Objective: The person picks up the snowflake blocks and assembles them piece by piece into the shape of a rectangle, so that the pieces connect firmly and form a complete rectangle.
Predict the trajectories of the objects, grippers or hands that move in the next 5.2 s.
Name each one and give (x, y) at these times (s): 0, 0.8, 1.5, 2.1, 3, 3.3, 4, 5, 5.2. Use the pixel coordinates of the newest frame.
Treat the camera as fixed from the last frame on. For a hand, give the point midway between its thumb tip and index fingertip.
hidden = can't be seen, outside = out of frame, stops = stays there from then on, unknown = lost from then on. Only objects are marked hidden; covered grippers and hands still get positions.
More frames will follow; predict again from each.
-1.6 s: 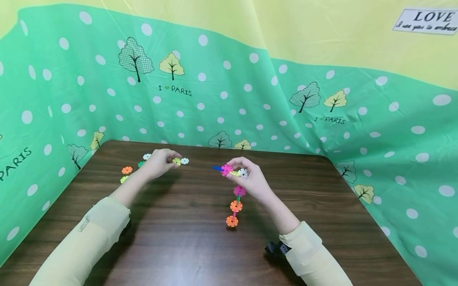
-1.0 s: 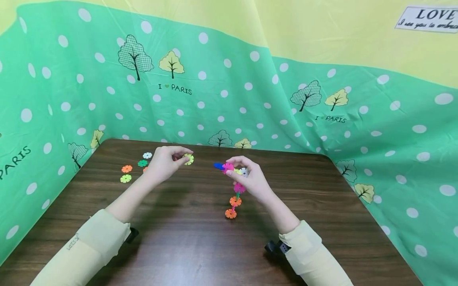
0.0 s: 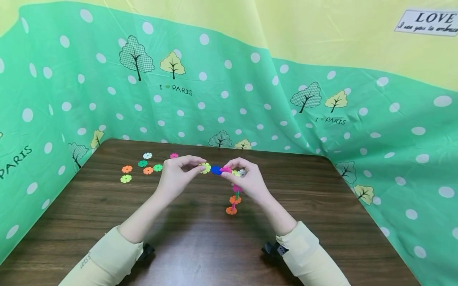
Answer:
multicolored snowflake block chain: (237, 188) (238, 191) (236, 191) (238, 190) (227, 198) (225, 202) (223, 201) (221, 201) (219, 201)
yellow snowflake block: (205, 168) (209, 171) (208, 169) (215, 166) (237, 172) (241, 174) stops
yellow snowflake block: (126, 178) (126, 178) (126, 178) (126, 178) (126, 178) (126, 178) (129, 178) (134, 175) (139, 172)
left hand: (212, 165) (215, 169) (214, 167) (188, 155) (145, 163) (140, 172) (135, 179) (141, 173) (146, 169)
right hand: (230, 172) (230, 174) (228, 173) (238, 171) (249, 185) (248, 182) (245, 181) stops

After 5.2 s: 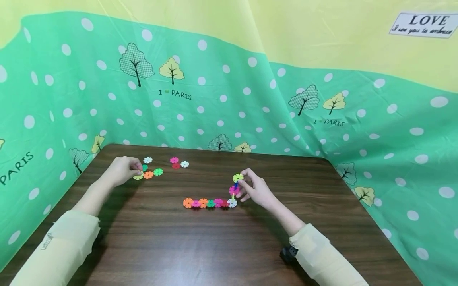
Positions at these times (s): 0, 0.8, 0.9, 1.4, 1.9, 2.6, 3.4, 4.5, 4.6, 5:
multicolored snowflake block chain: (218, 203) (217, 203) (217, 203) (217, 204) (216, 202) (212, 200) (211, 198) (210, 198) (210, 199) (214, 200)
yellow snowflake block: (238, 178) (235, 181) (235, 181) (234, 182) (233, 183) stops
yellow snowflake block: (138, 176) (175, 167) (180, 167) (200, 174) (213, 179) (221, 184) stops
left hand: (146, 173) (181, 165) (186, 166) (206, 172) (219, 178) (225, 181) (225, 182) (198, 174) (192, 172) (173, 167)
right hand: (245, 181) (243, 183) (243, 184) (242, 183) (241, 184) (238, 186) (235, 186) (235, 186) (235, 186) (238, 183)

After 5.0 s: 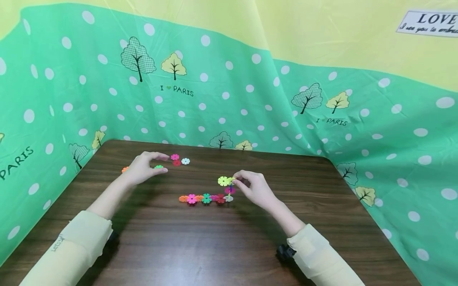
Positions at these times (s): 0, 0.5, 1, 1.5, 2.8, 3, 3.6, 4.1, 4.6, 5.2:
orange snowflake block: (149, 171) (149, 171) (149, 173) (150, 172) (184, 165) (192, 169) (211, 177) (217, 181) stops
left hand: (175, 165) (160, 168) (155, 172) (155, 174) (189, 165) (197, 168) (216, 176) (222, 181) (226, 182) (226, 182)

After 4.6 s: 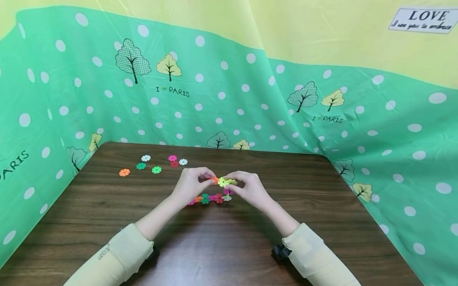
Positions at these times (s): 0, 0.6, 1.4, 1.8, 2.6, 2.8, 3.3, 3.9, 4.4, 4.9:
light green snowflake block: (156, 170) (156, 170) (156, 170) (156, 170) (156, 170) (156, 170) (157, 172) (156, 173) (162, 171) (170, 163)
left hand: (223, 182) (223, 182) (219, 181) (199, 171) (174, 167) (170, 169) (164, 173) (164, 175) (170, 171) (179, 163)

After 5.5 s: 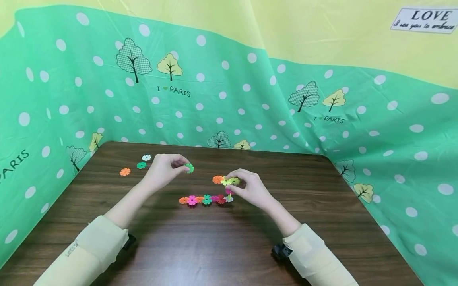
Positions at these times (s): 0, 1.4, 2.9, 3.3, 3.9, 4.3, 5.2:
light green snowflake block: (190, 168) (207, 181) (210, 187) (210, 185) (215, 182) stops
left hand: (196, 169) (215, 179) (217, 183) (217, 183) (192, 176) (169, 171) unknown

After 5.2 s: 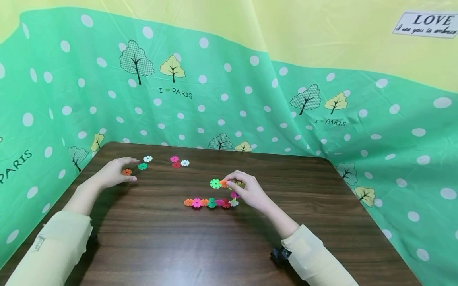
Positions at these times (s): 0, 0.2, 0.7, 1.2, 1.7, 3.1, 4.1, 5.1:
orange snowflake block: (127, 172) (127, 172) (128, 175) (129, 176) (139, 169) (186, 168) (204, 180) (209, 183)

